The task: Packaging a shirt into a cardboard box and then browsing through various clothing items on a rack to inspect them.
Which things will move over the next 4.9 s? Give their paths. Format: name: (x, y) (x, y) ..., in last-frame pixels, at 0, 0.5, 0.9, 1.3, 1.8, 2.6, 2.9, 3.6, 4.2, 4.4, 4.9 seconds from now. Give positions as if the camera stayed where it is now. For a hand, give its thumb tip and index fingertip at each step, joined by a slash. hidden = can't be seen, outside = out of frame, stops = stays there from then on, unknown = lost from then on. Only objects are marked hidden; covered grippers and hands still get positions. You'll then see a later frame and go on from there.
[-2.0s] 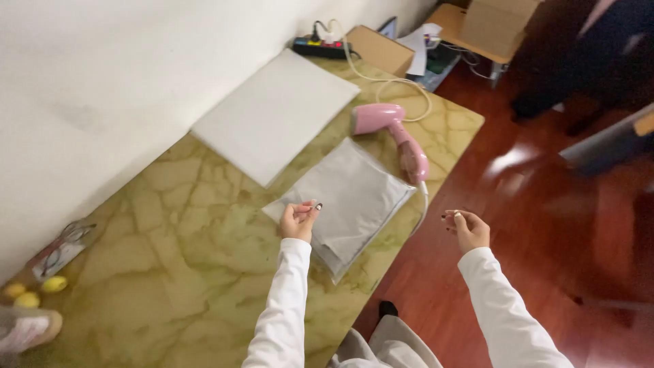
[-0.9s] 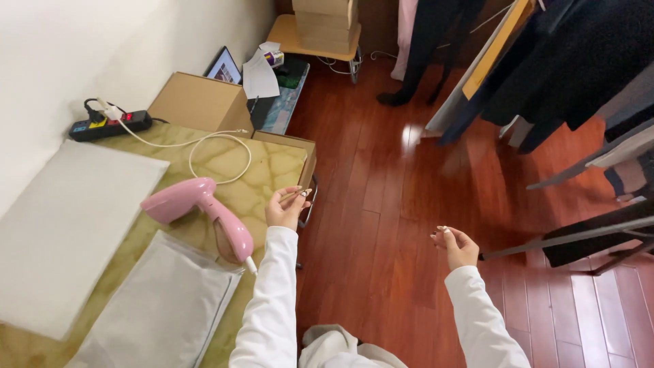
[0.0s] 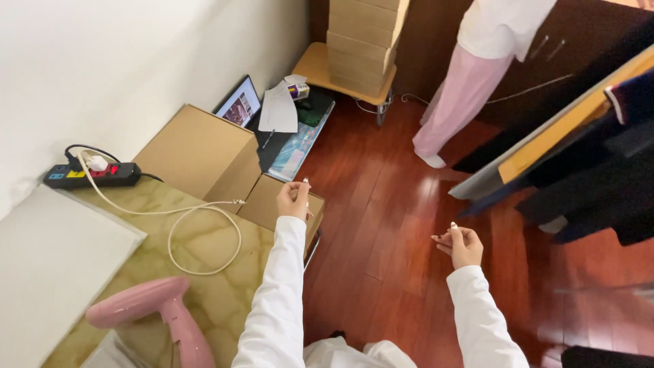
brown cardboard mailer box: (196, 151) (196, 151) (196, 151) (196, 151) (196, 151) (183, 140) (184, 140) (205, 111) (255, 40) (290, 26) (375, 36)
left hand: (307, 185)/(305, 187) (300, 147)/(310, 151) (301, 148)/(299, 150) (276, 154)/(274, 156) (251, 150)/(254, 150) (225, 158)/(226, 164) (222, 158)/(223, 163) (198, 155)/(195, 158) (225, 91)/(213, 106) (249, 76)/(236, 84) (315, 86)/(299, 89)
right hand: (453, 227)/(452, 231) (434, 146)/(435, 158) (396, 110)/(401, 122) (348, 104)/(348, 109) (296, 103)/(297, 111) (233, 120)/(248, 132) (231, 122)/(246, 133) (262, 100)/(272, 109) (324, 43)/(325, 59) (358, 37)/(357, 54) (442, 67)/(434, 81)

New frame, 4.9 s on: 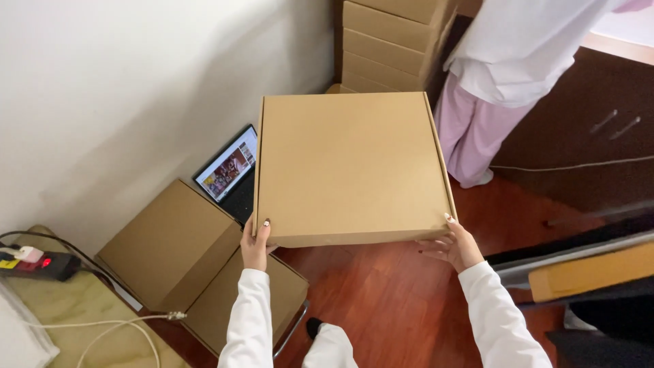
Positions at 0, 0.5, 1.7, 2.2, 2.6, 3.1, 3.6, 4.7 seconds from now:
brown cardboard mailer box: (350, 168) (379, 226) outside outside outside outside outside hidden
left hand: (267, 221)/(256, 212) (278, 282)/(263, 262) outside unknown
right hand: (444, 214)/(435, 220) (495, 283)/(473, 278) outside outside outside outside outside unknown

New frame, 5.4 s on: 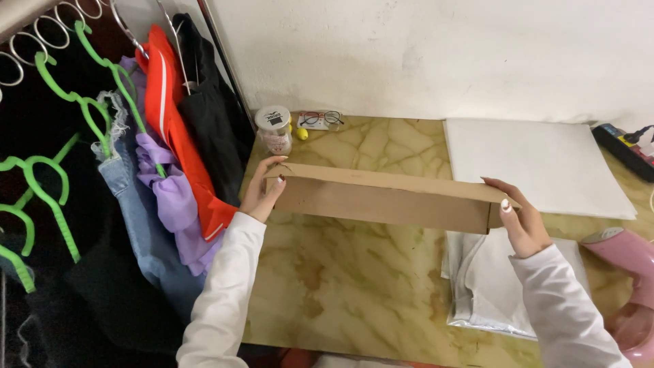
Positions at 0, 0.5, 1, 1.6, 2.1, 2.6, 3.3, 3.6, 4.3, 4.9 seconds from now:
brown cardboard mailer box: (386, 198) (378, 207) (372, 213) (373, 221) (369, 212) (372, 190) (376, 196) (373, 203) (367, 217) (367, 217)
left hand: (284, 177)/(284, 160) (275, 187)/(279, 182) (294, 215)/(280, 232) (254, 184)/(270, 164) (233, 154)/(249, 124) (298, 144)/(289, 136) (314, 157)/(310, 157) (308, 160)/(306, 160) (334, 172)/(318, 152) (460, 237)/(453, 223)
right hand: (504, 200)/(486, 181) (495, 214)/(475, 219) (452, 232)/(453, 245) (537, 204)/(491, 187) (546, 180)/(531, 154) (475, 156)/(479, 136) (438, 177)/(449, 166) (434, 176)/(447, 171) (470, 216)/(479, 209) (624, 281)/(615, 275)

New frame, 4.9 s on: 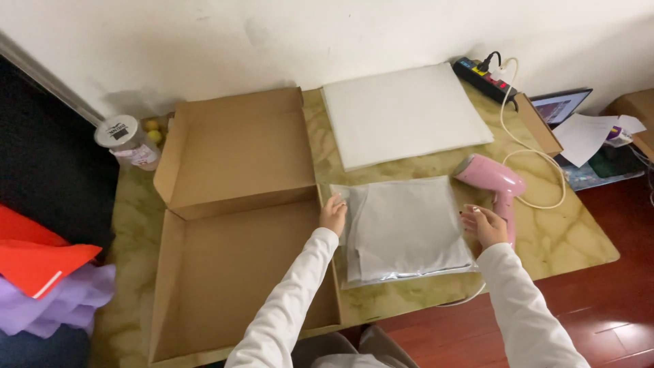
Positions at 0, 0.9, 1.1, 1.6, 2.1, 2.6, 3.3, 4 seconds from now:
brown cardboard mailer box: (245, 215) (245, 215) (245, 215) (245, 215) (245, 215) (245, 215) (245, 215) (247, 196)
folded gray shirt in clear plastic bag: (406, 229) (401, 233) (400, 233) (420, 212) (317, 233) (270, 258) (269, 262) (279, 221)
left hand: (345, 207)/(338, 195) (345, 214)/(340, 220) (345, 211)/(340, 215) (348, 192)/(343, 192) (230, 221)/(228, 217) (185, 245)/(184, 245) (190, 228)/(184, 228) (162, 181)/(163, 180)
right hand: (474, 210)/(470, 206) (448, 208)/(450, 210) (452, 206)/(452, 206) (489, 185)/(489, 185) (385, 198)/(386, 194) (318, 226)/(321, 224) (299, 221)/(311, 213) (303, 155)/(312, 157)

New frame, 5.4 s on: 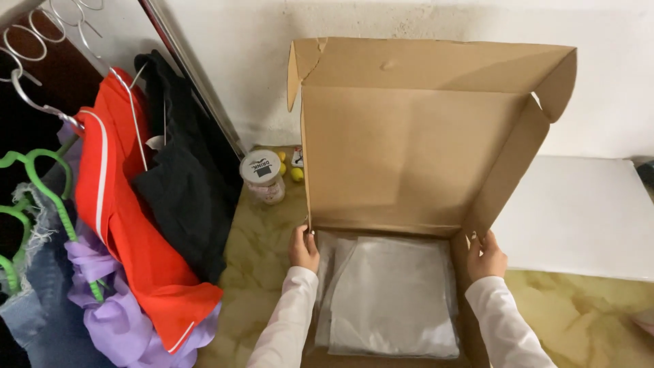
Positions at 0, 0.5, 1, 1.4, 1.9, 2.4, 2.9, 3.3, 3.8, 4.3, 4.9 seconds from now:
brown cardboard mailer box: (393, 210) (391, 234) (390, 349) outside (392, 342) (393, 317) outside outside outside outside outside
left hand: (309, 235)/(308, 227) (324, 247)/(295, 228) (257, 343)/(230, 258) outside/(285, 366) outside (301, 358)/(291, 343) outside/(287, 360) outside/(270, 340) (248, 347)/(253, 355) (238, 350)/(257, 310) (238, 341)/(240, 300)
right hand: (475, 238)/(481, 228) (462, 249)/(478, 235) (596, 324)/(585, 286) outside outside outside/(491, 359) outside/(559, 344) outside outside outside/(628, 340) outside

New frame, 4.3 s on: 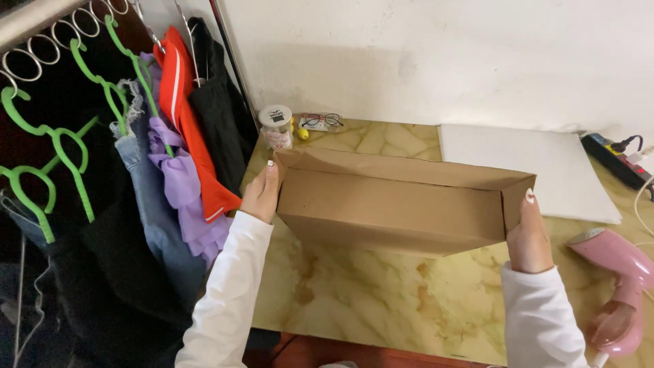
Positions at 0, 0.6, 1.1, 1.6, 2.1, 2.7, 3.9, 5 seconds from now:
brown cardboard mailer box: (391, 204) (392, 204) (392, 204) (389, 205) (388, 205) (390, 207) (391, 198) (388, 232)
left hand: (271, 164)/(280, 161) (270, 167)/(267, 161) (271, 170)/(268, 164) (264, 172)/(283, 160) (280, 178)/(276, 158) (289, 196)/(279, 169) (351, 220)/(353, 168) (263, 201)/(253, 187)
right hand: (525, 218)/(528, 194) (511, 209)/(512, 178) (533, 196)/(507, 175) (500, 215)/(502, 193) (502, 205)/(500, 206) (503, 208)/(503, 185) (426, 223)/(421, 181) (508, 207)/(505, 195)

